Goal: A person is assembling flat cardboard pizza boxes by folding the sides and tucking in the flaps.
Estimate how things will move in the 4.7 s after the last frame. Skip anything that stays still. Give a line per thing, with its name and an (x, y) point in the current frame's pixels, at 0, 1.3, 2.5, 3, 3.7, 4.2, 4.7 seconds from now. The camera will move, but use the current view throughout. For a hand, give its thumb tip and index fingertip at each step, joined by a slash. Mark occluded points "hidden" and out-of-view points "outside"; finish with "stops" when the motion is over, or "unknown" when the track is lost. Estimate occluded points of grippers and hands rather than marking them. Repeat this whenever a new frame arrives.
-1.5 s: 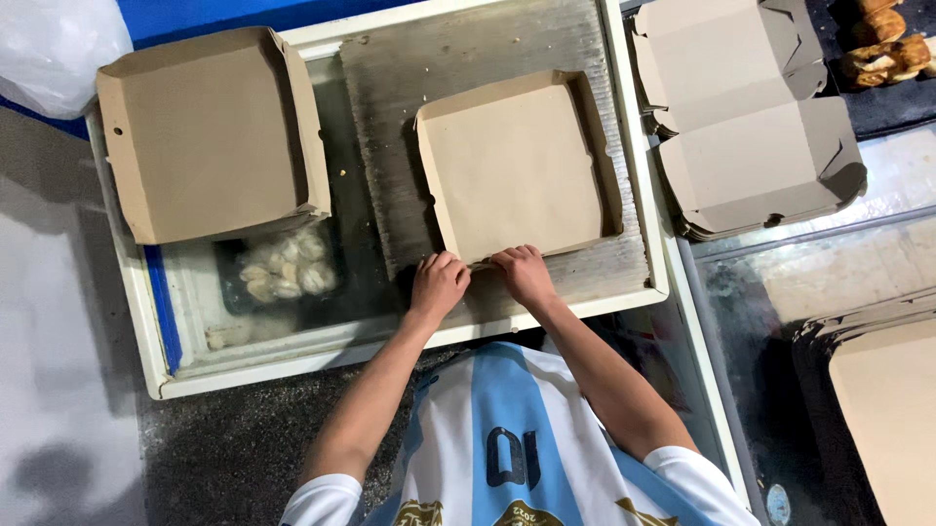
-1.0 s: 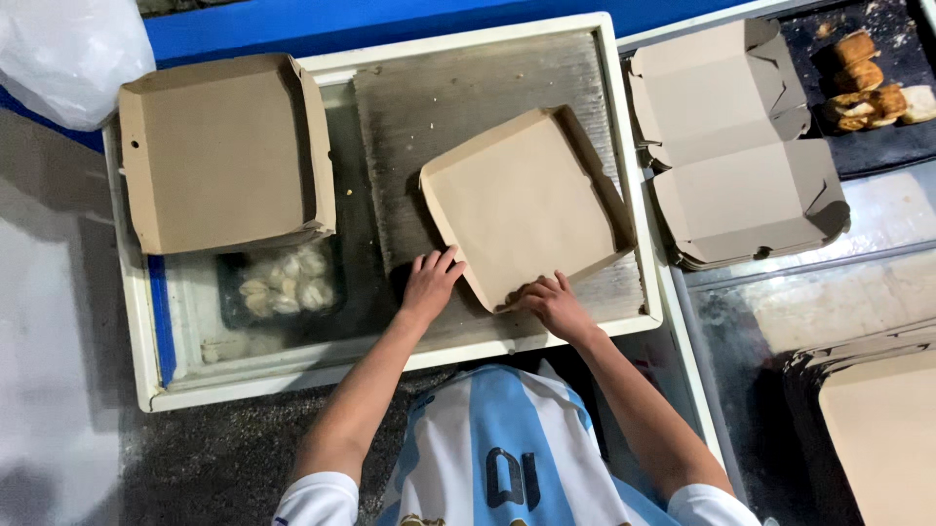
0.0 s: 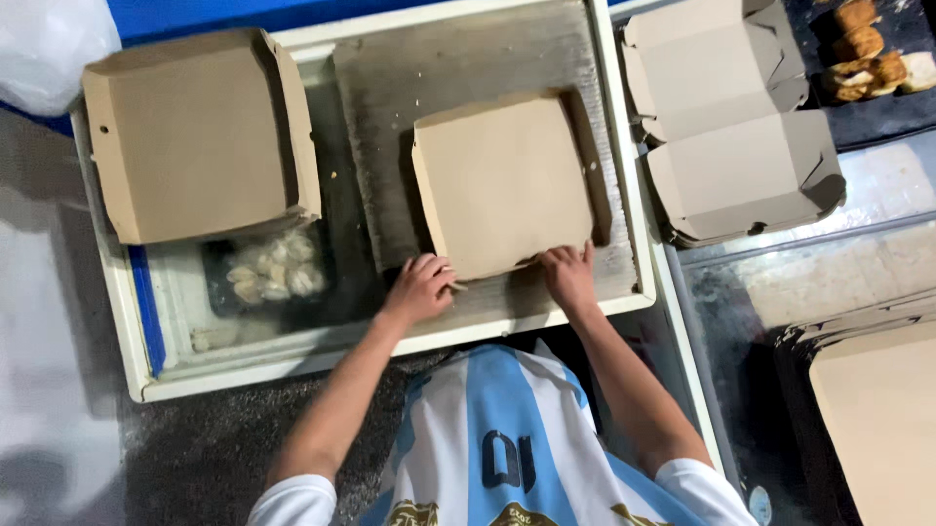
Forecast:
brown cardboard pizza box lid: (509, 187) (516, 187) (498, 204) (364, 174) (118, 95) (156, 112) (201, 135)
left hand: (448, 289)/(452, 279) (467, 278)/(455, 264) (434, 276)/(411, 266) (263, 248)/(269, 267) outside outside/(5, 73) (91, 159)/(99, 121)
right hand: (544, 266)/(537, 259) (497, 277)/(497, 271) (595, 241)/(588, 239) (495, 184)/(491, 164) (264, 62)/(239, 2) (282, 88)/(255, 41) (282, 102)/(262, 66)

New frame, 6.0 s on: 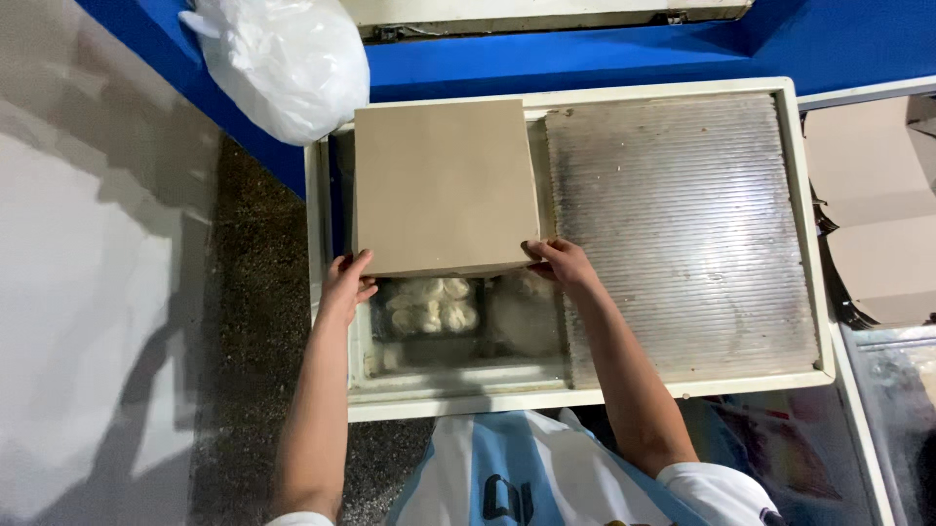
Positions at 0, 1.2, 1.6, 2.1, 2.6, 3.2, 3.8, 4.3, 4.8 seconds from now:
left hand: (375, 250)/(346, 260) (393, 247)/(352, 250) (390, 270)/(324, 234) (423, 279)/(414, 232) (357, 242)/(328, 230) (334, 242)/(332, 256) (333, 239)/(331, 240) (333, 236)/(336, 244) (440, 327)/(433, 313)
right hand: (527, 241)/(534, 248) (510, 258)/(523, 236) (515, 261)/(525, 226) (512, 262)/(517, 240) (511, 259)/(509, 246) (510, 250)/(509, 238) (510, 246)/(515, 233) (524, 243)/(525, 231) (632, 394)/(613, 421)

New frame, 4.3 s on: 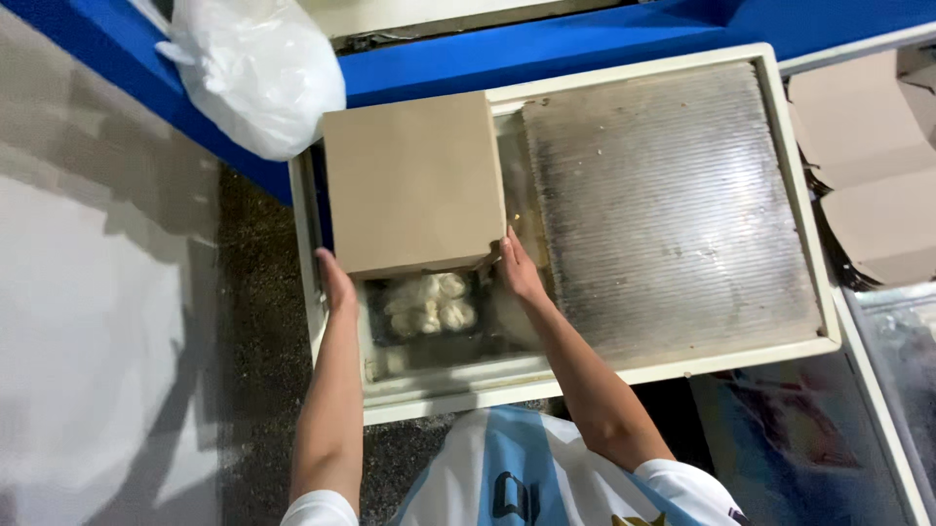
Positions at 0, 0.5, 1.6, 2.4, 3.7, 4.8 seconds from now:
brown cardboard pizza box tray: hidden outside outside outside outside (643, 254)
left hand: (320, 247)/(326, 255) (430, 328)/(424, 315) (928, 455)/(904, 456) outside outside (618, 315)/(594, 284)
right hand: (505, 237)/(507, 225) (629, 379)/(613, 408) outside outside outside (821, 342)/(773, 315)

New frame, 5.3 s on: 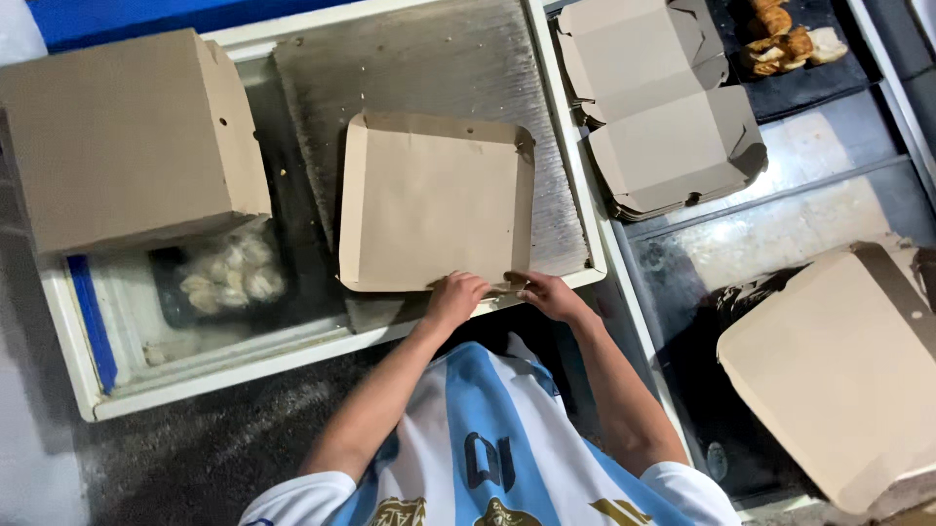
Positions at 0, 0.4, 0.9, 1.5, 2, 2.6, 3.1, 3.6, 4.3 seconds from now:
brown cardboard pizza box tray: (436, 205) (436, 201) (436, 198) (426, 203) (440, 194) (427, 185) (426, 183) (424, 181) (414, 184)
left hand: (492, 286)/(489, 287) (497, 278)/(491, 281) (496, 268)/(485, 284) (496, 275)/(489, 282) (428, 311)/(431, 287) (419, 297)/(417, 296) (438, 294)/(435, 290) (442, 290)/(438, 287) (447, 287)/(442, 285)
right hand: (513, 290)/(508, 268) (517, 274)/(512, 272) (518, 277)/(516, 274) (508, 280)/(510, 277) (544, 250)/(547, 226) (481, 289)/(474, 257) (457, 299)/(457, 293) (458, 295)/(460, 293) (459, 291)/(462, 289)

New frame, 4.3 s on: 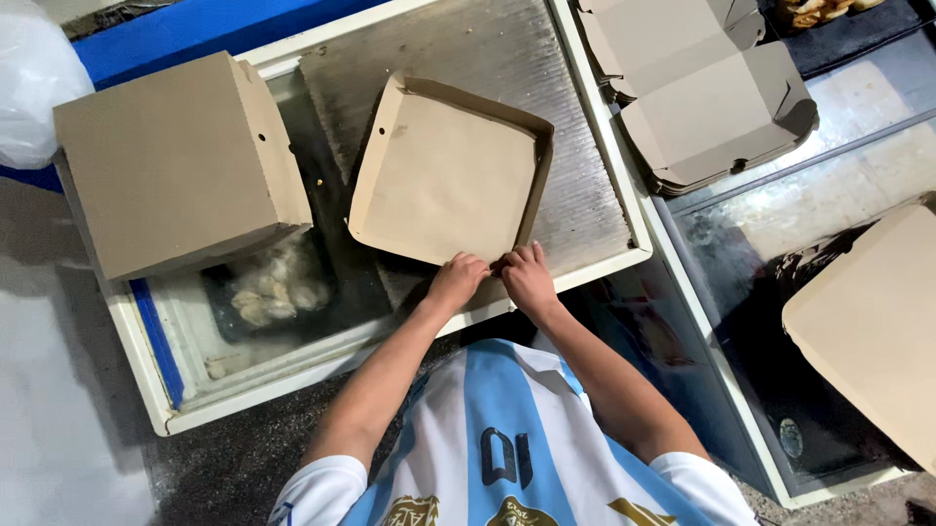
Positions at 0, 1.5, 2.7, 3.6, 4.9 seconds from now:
brown cardboard pizza box tray: (450, 172) (501, 168) (491, 161) (492, 162) (512, 171)
left hand: (490, 273)/(485, 273) (498, 282)/(493, 271) (504, 256)/(497, 260) (506, 261)/(502, 261) (470, 266)/(470, 262)
right hand: (502, 277)/(505, 275) (521, 260)/(516, 256) (527, 269)/(528, 263) (516, 272)/(519, 269) (524, 265)/(520, 252)

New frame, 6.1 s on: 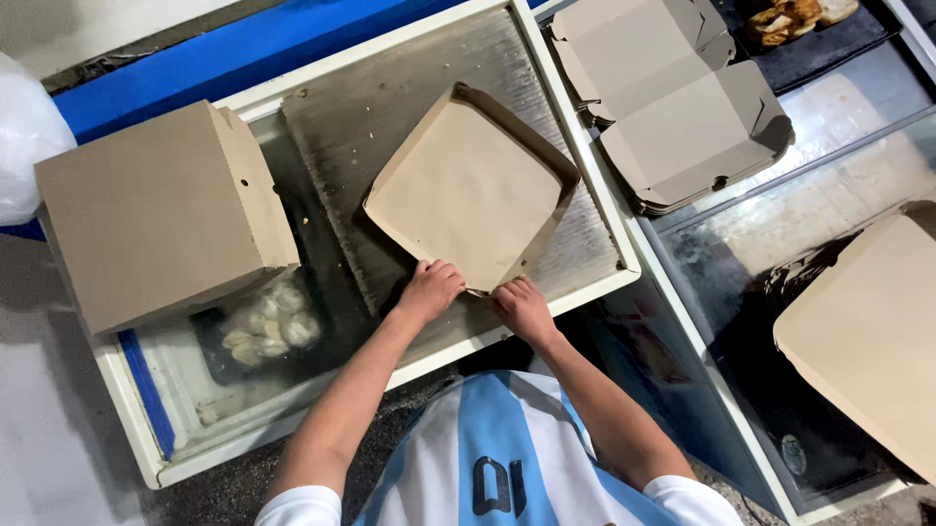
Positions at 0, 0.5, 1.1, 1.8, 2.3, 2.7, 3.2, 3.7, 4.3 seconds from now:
brown cardboard pizza box tray: (469, 190) (466, 185) (486, 183) (499, 207) (348, 212) (119, 214) (86, 203) (82, 205) (108, 203)
left hand: (465, 290)/(458, 286) (477, 286)/(472, 283) (411, 235)/(385, 210) (436, 260)/(413, 246) (301, 310)/(276, 302) (99, 317)/(91, 314) (67, 289)/(70, 284) (53, 297)/(59, 290) (370, 369)/(372, 378)
right hand: (490, 300)/(497, 298) (489, 290)/(494, 291) (550, 275)/(556, 272) (573, 255)/(574, 242) (484, 239)/(468, 222) (295, 235)/(290, 203) (230, 234)/(244, 206) (233, 227)/(257, 207) (455, 384)/(465, 408)

